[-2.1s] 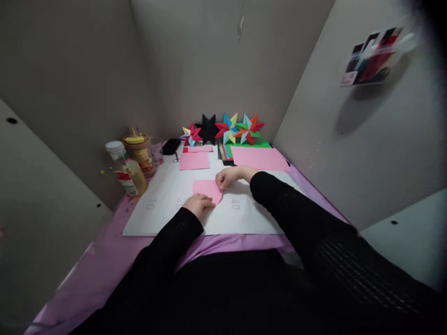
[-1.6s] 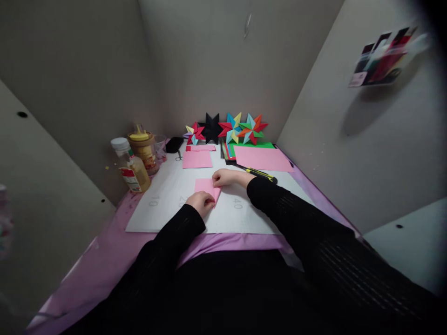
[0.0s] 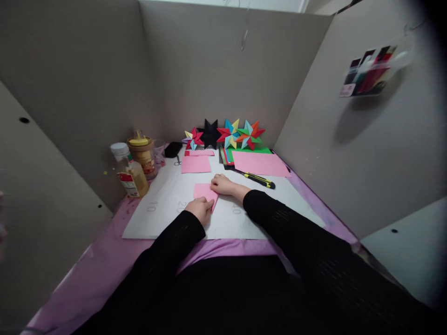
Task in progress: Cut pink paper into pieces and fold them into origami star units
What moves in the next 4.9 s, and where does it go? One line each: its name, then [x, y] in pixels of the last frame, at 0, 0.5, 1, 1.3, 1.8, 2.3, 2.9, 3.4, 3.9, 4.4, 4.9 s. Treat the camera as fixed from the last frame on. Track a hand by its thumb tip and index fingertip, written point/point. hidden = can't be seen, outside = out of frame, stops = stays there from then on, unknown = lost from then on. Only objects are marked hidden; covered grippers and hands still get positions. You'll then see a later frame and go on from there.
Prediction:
left hand: [211, 206]/[215, 204] [211, 207]/[214, 205] [213, 206]/[214, 206] [213, 206]/[213, 207] [212, 206]/[214, 206] [210, 207]/[212, 205] [212, 211]/[207, 210] [202, 209]/[212, 208] [211, 212]/[214, 209] [208, 212]/[215, 211] [203, 216]/[216, 213]
right hand: [211, 187]/[213, 189] [211, 186]/[212, 188] [220, 207]/[214, 208] [219, 206]/[212, 204] [221, 205]/[210, 199] stops

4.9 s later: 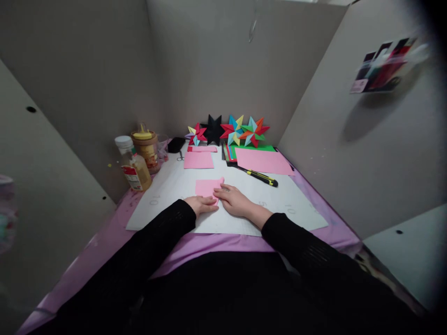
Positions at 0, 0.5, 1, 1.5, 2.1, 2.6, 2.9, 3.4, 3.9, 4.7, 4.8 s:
left hand: [204, 211]/[218, 209] [203, 216]/[213, 212] [206, 217]/[214, 212] [206, 219]/[216, 208] [209, 217]/[216, 209] [208, 220]/[215, 212] [206, 219]/[213, 214] [210, 216]/[217, 208] [210, 220]/[218, 209] [213, 212]/[215, 210] [213, 210]/[214, 209]
right hand: [223, 201]/[213, 195] [223, 200]/[213, 194] [216, 203]/[212, 195] [216, 203]/[212, 195] [216, 203]/[213, 195] [215, 203]/[213, 194] [215, 203]/[213, 193] [215, 202]/[213, 193] [217, 187]/[214, 183] [215, 185]/[219, 186] [215, 186]/[218, 187]

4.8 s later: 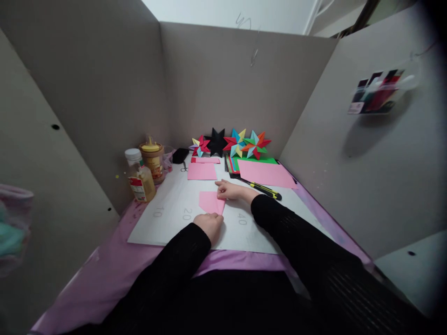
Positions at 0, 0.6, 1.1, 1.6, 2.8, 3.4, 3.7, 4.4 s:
left hand: [217, 224]/[219, 223] [221, 217]/[219, 214] [222, 216]/[219, 213] [222, 216]/[218, 214] [210, 213]/[219, 206] [208, 218]/[219, 206] [209, 216]/[219, 206] [209, 212]/[219, 207]
right hand: [219, 198]/[222, 199] [217, 198]/[219, 200] [227, 203]/[219, 202] [233, 196]/[226, 193] [227, 221]/[217, 219] [229, 229]/[217, 226] [229, 221]/[217, 219] [238, 199]/[229, 191]

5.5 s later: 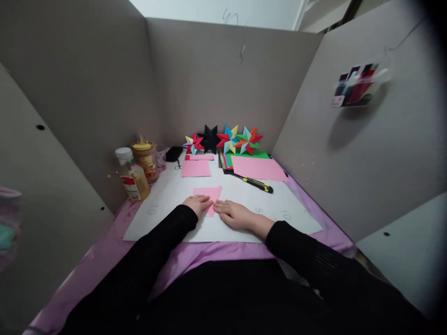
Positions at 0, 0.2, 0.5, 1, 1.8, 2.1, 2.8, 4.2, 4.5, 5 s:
left hand: [204, 210]/[213, 203] [204, 209]/[213, 203] [203, 209]/[213, 202] [185, 195]/[189, 185] [198, 198]/[201, 198] [199, 203]/[201, 205] [202, 194]/[202, 196] stops
right hand: [222, 215]/[211, 208] [223, 201]/[216, 196] [225, 193]/[220, 185] [222, 209]/[211, 206] [221, 209]/[212, 206] [223, 208]/[212, 207] [224, 209]/[211, 206] [224, 212]/[210, 209] [222, 212]/[208, 207] [227, 213]/[214, 210]

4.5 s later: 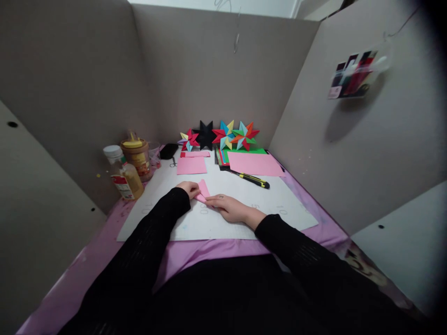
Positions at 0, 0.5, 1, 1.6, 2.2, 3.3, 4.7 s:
right hand: [217, 209]/[203, 205] [222, 210]/[209, 208] [218, 209]/[205, 206] [221, 210]/[205, 205] [223, 211]/[210, 212] [222, 206]/[208, 205] [224, 209]/[209, 209]

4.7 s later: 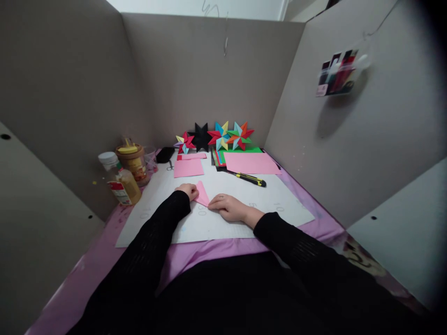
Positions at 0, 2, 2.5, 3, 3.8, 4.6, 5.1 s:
small folded pink paper: [201, 195] [199, 194] [196, 194] [197, 193] [198, 194] [200, 194] [199, 178]
left hand: [198, 193]/[196, 195] [195, 190]/[190, 191] [206, 218]/[210, 205] [188, 195]/[186, 182] [208, 220]/[211, 207] [198, 205]/[200, 205] [198, 189]/[194, 186]
right hand: [222, 209]/[207, 210] [214, 216]/[211, 218] [212, 221]/[210, 217] [213, 221]/[213, 218] [221, 209]/[223, 212] [205, 194]/[209, 194] [202, 190]/[205, 182]

